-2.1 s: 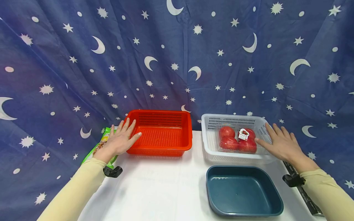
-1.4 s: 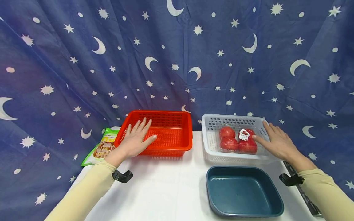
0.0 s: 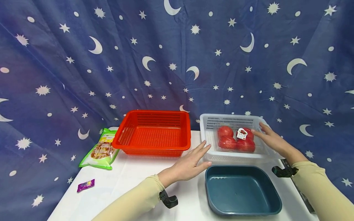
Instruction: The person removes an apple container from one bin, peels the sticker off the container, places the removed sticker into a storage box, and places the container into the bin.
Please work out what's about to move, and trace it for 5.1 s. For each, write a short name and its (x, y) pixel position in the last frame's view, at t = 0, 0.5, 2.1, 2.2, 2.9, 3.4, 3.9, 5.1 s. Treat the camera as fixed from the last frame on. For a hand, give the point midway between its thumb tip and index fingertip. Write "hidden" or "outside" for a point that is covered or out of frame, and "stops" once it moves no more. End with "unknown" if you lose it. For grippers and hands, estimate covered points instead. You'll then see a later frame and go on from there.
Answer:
white sticker with fruit picture: (242, 134) (242, 134) (242, 134) (242, 134) (242, 134) (242, 134) (238, 130) (234, 127)

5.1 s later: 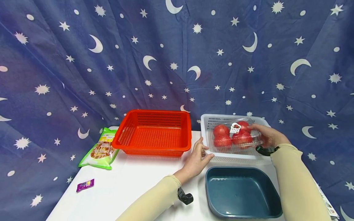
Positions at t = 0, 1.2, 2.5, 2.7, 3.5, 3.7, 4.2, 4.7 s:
clear plastic container of red apples: (234, 134) (237, 122) (230, 123) (227, 124) (214, 133) (212, 135) (207, 138) (201, 141)
white sticker with fruit picture: (235, 128) (242, 116) (235, 116) (233, 117) (219, 126) (218, 127) (213, 131) (207, 135)
left hand: (210, 152) (211, 152) (203, 141) (198, 136) (188, 130) (187, 131) (182, 134) (174, 138)
right hand: (248, 129) (255, 120) (249, 119) (247, 119) (234, 127) (232, 128) (228, 131) (224, 134)

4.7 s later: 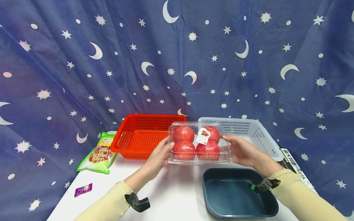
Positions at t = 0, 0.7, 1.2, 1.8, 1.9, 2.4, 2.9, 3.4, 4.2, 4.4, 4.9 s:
clear plastic container of red apples: (197, 143) (185, 151) (175, 160) (165, 171) (164, 173) (160, 182) (159, 187) (158, 186) stops
white sticker with fruit picture: (203, 136) (191, 144) (182, 153) (170, 163) (169, 165) (165, 175) (164, 180) stops
left hand: (172, 140) (159, 148) (149, 157) (137, 167) (136, 169) (132, 178) (133, 182) (132, 182) (132, 180) (135, 183) (136, 186)
right hand: (219, 136) (207, 144) (199, 152) (188, 162) (187, 164) (182, 176) (181, 185) (179, 184) (179, 182) (180, 182) (183, 163)

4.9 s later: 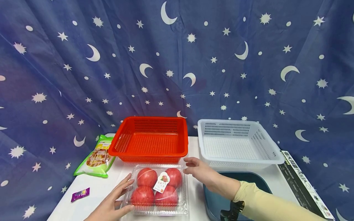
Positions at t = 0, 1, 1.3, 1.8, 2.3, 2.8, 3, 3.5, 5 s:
right hand: (183, 166) (169, 165) (165, 170) (165, 174) (165, 174) (165, 173) (164, 174) (162, 173) (160, 173)

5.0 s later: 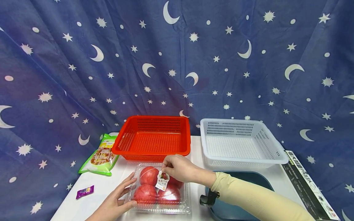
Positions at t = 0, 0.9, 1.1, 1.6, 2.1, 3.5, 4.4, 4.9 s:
white sticker with fruit picture: (162, 181) (170, 167) (179, 164) (204, 162) (219, 168) (230, 197) stops
right hand: (163, 171) (172, 157) (182, 154) (204, 153) (221, 159) (230, 186) (230, 185) (223, 173)

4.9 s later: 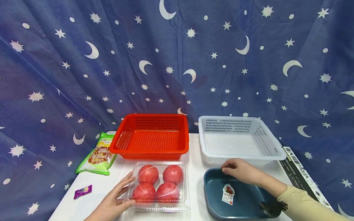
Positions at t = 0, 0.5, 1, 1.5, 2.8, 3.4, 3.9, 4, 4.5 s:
right hand: (221, 170) (209, 162) (197, 164) (190, 171) (179, 186) (177, 184) (175, 184) stops

